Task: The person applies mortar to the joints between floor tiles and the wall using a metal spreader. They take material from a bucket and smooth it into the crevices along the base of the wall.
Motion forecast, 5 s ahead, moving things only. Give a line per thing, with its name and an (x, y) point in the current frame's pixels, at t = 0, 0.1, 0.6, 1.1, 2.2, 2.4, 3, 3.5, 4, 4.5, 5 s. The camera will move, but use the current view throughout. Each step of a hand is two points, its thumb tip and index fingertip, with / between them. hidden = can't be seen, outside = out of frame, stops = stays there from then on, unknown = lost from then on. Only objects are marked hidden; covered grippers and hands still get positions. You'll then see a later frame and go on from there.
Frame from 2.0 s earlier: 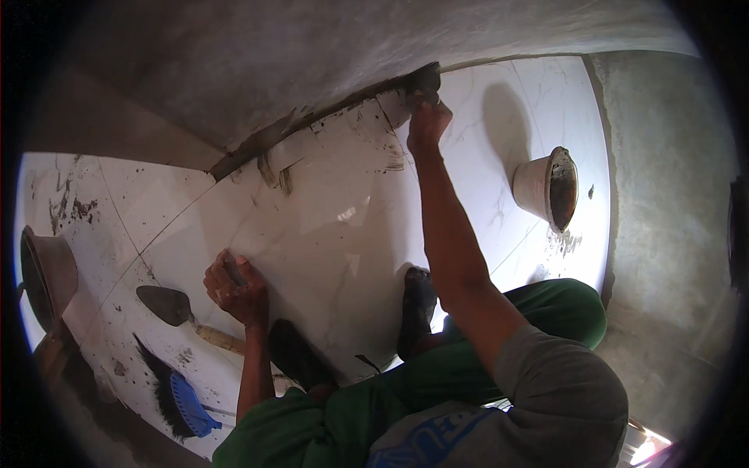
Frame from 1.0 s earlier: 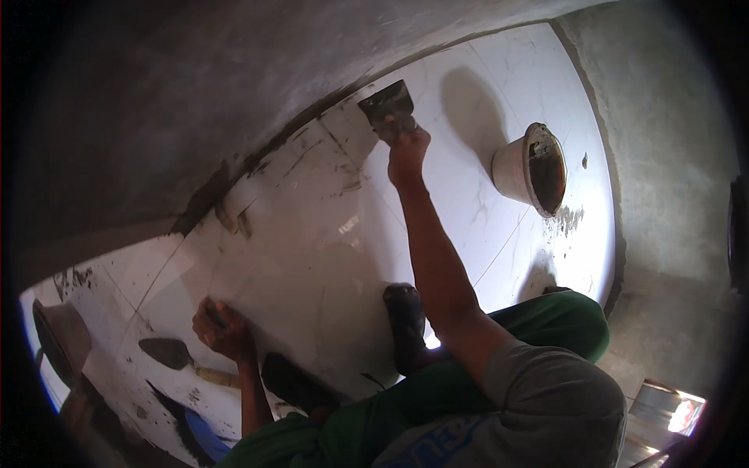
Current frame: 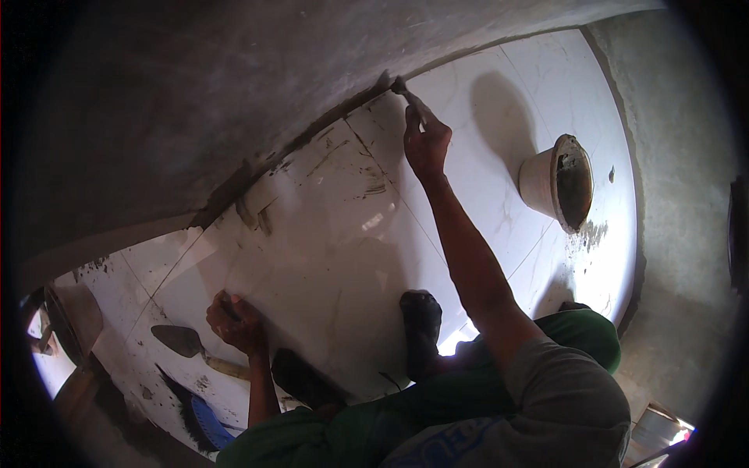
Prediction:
flat metal spreader: (405, 92) (397, 99) (380, 111) (443, 80) (420, 119) (484, 81) (464, 64) (492, 54) (484, 58) (456, 69) (410, 86)
right hand: (414, 111)/(411, 99) (411, 117)/(406, 99) (401, 135)/(385, 112) (457, 91)/(452, 83) (421, 113)/(420, 112) (483, 85)/(474, 81) (459, 81)/(454, 69) (497, 54)/(493, 49) (482, 53)/(481, 55) (456, 57)/(464, 71) (410, 87)/(419, 91)

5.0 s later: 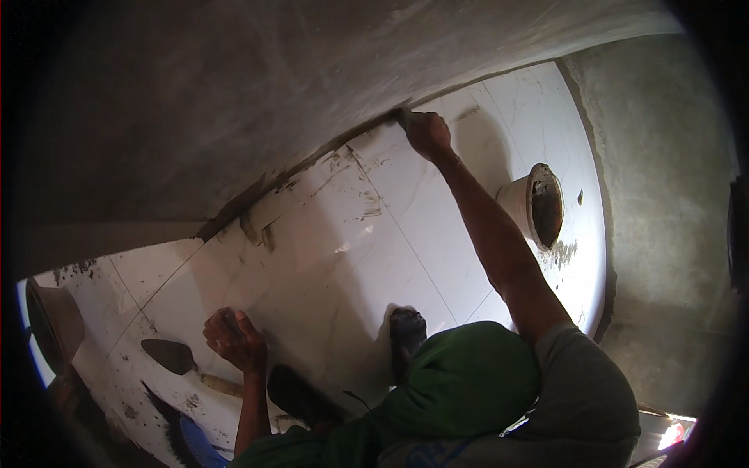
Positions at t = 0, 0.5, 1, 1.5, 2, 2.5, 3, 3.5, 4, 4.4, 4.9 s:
flat metal spreader: (403, 118) (325, 166) (508, 204) (523, 204) (524, 215) (504, 244) (541, 245) (484, 247) (487, 105) (485, 93) (441, 135)
left hand: (240, 313)/(227, 311) (239, 311)/(230, 307) (232, 310)/(223, 306) (230, 309)/(219, 305) (232, 307)/(222, 303) (225, 310)/(215, 305) (234, 311)/(219, 307) (373, 386)/(379, 337) (514, 362)/(506, 299) (478, 304)/(466, 256) (464, 308)/(466, 262)
right hand: (403, 119)/(409, 123) (337, 177)/(328, 165) (518, 206)/(509, 198) (514, 225)/(527, 211) (502, 230)/(522, 218) (508, 256)/(503, 252) (533, 255)/(533, 251) (494, 259)/(486, 257) (490, 117)/(488, 110) (490, 102)/(488, 98) (445, 142)/(438, 133)

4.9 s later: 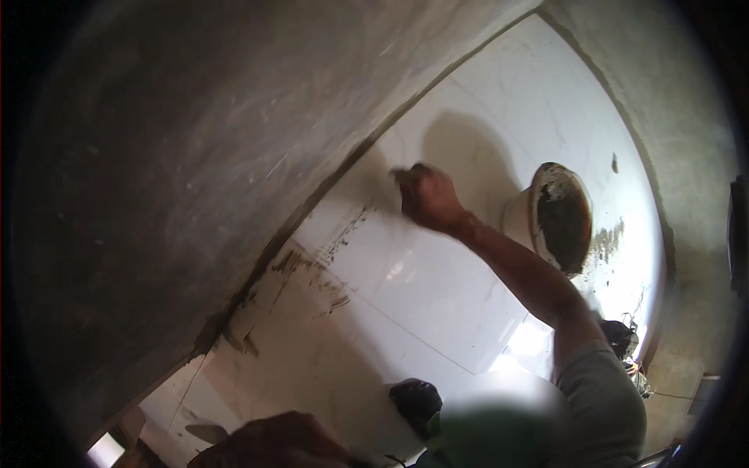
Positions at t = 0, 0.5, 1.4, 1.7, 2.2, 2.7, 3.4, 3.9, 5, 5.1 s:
flat metal spreader: (400, 179) (427, 153) (465, 71) (451, 82) (444, 89) (377, 151) (403, 123) (344, 202) (403, 152) (431, 130)
left hand: outside/(342, 432) (387, 341)/(386, 315) (412, 262)/(401, 244) (412, 261)/(399, 243) (414, 261)/(400, 244) (406, 292)/(398, 277) (410, 296)/(396, 278) (339, 382)/(339, 366) (244, 437)/(242, 426) (251, 433)/(249, 422)
right hand: (408, 187)/(397, 177) (437, 165)/(422, 151) (463, 79)/(458, 90) (447, 92)/(445, 100) (440, 102)/(440, 109) (390, 166)/(389, 162) (402, 145)/(401, 145) (348, 220)/(346, 217) (414, 160)/(414, 148) (424, 149)/(423, 137)

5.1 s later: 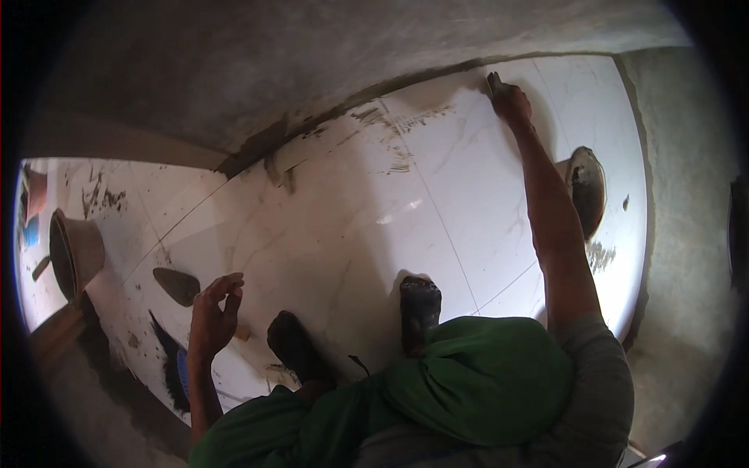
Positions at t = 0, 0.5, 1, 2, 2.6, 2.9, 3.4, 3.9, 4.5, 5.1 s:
flat metal spreader: (494, 83) (330, 155) (298, 181) (401, 99) (392, 97) (346, 117) (269, 157) (261, 171) (271, 211) (270, 158)
wooden-handled trowel: (184, 290) (184, 290) (184, 290) (164, 313) (148, 332) stops
left hand: (230, 294)/(232, 281) (231, 282)/(233, 268) (203, 268)/(200, 255) (186, 320)/(190, 325) (167, 354)/(163, 353) (166, 355)/(164, 356) (166, 353)/(164, 354) (166, 354)/(164, 356) (167, 351)/(164, 355) (166, 347)/(164, 350)
right hand: (484, 94)/(485, 86) (347, 161)/(343, 150) (327, 176)/(334, 173) (399, 108)/(401, 107) (387, 106)/(384, 107) (336, 136)/(334, 138) (266, 168)/(271, 175) (253, 184)/(257, 186) (274, 220)/(275, 221) (270, 150)/(278, 143)

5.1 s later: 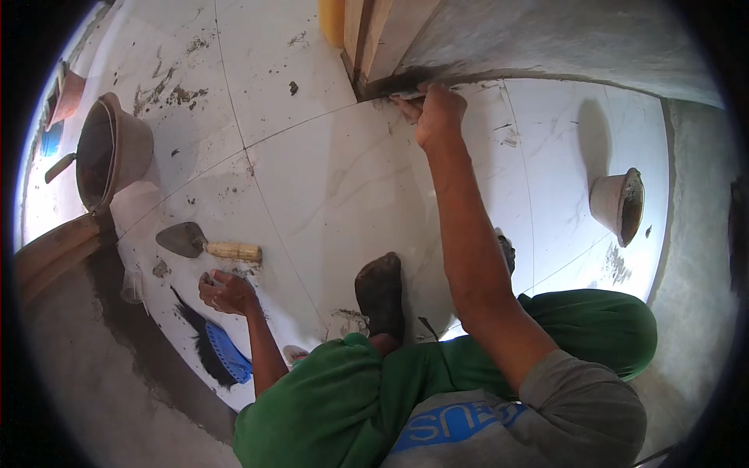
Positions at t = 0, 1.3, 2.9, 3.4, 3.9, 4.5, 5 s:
flat metal spreader: (408, 96) (477, 110) (410, 121) (416, 87) (490, 145) (478, 102) (438, 87)
right hand: (415, 88)/(418, 86) (488, 114)/(484, 106) (420, 123)/(416, 131) (434, 79)/(427, 80) (507, 144)/(500, 143) (494, 100)/(485, 97) (459, 81)/(451, 83)

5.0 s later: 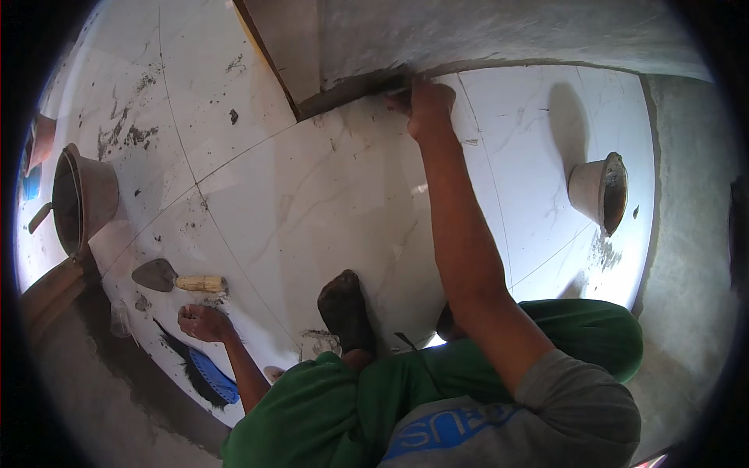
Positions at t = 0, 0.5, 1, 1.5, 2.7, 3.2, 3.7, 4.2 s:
flat metal spreader: (396, 89) (464, 117) (466, 75) (437, 73) (490, 185) (443, 243) (448, 230) (470, 211)
left hand: (186, 305)/(185, 306) (185, 305)/(183, 307) (183, 306)/(182, 309) (189, 308)/(187, 308) (209, 259)/(201, 276) (222, 296)/(246, 271) unknown
right hand: (418, 80)/(409, 82) (481, 111)/(474, 110) (478, 75)/(465, 74) (452, 74)/(446, 71) (486, 181)/(499, 178) (457, 246)/(455, 235) (472, 230)/(460, 218) (471, 218)/(479, 213)

